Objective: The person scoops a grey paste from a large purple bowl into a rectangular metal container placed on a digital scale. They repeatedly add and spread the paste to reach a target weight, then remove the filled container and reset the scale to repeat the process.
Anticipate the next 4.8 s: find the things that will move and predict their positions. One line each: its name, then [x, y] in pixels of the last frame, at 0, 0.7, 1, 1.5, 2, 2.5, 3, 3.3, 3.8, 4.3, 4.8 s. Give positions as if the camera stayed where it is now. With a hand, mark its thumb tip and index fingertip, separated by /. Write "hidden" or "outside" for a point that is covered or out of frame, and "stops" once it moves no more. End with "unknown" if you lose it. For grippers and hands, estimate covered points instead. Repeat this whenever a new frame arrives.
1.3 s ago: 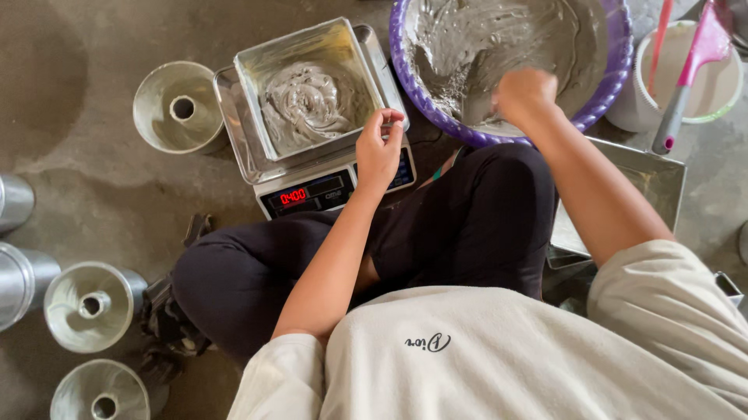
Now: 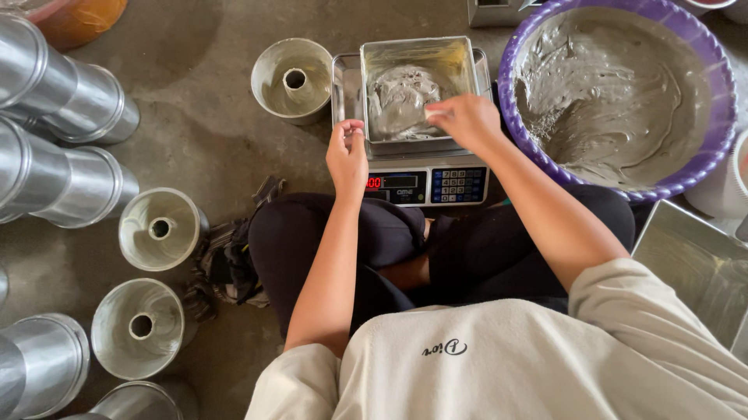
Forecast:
small paste-covered spatula: [416, 117] [463, 105] [464, 120] [441, 106] [458, 90] [442, 73] [420, 84] [429, 66] [399, 77] [403, 111] [409, 97]
left hand: [358, 130]/[361, 126] [380, 130]/[382, 124] [380, 129]/[382, 124] [378, 131]/[379, 126] [376, 128]/[377, 122] [374, 129]/[375, 124] [371, 129]/[372, 123] [366, 129]/[368, 124] [372, 130]/[374, 125] [367, 128]/[368, 123] [368, 129]/[368, 123]
right hand: [427, 121]/[426, 112] [486, 102]/[486, 98] [483, 116]/[483, 117] [458, 105]/[455, 95] [477, 101]/[473, 87] [463, 83]/[462, 84] [433, 88]/[426, 76] [446, 79]/[446, 80] [414, 83]/[415, 75] [419, 117]/[415, 109] [429, 99]/[420, 91]

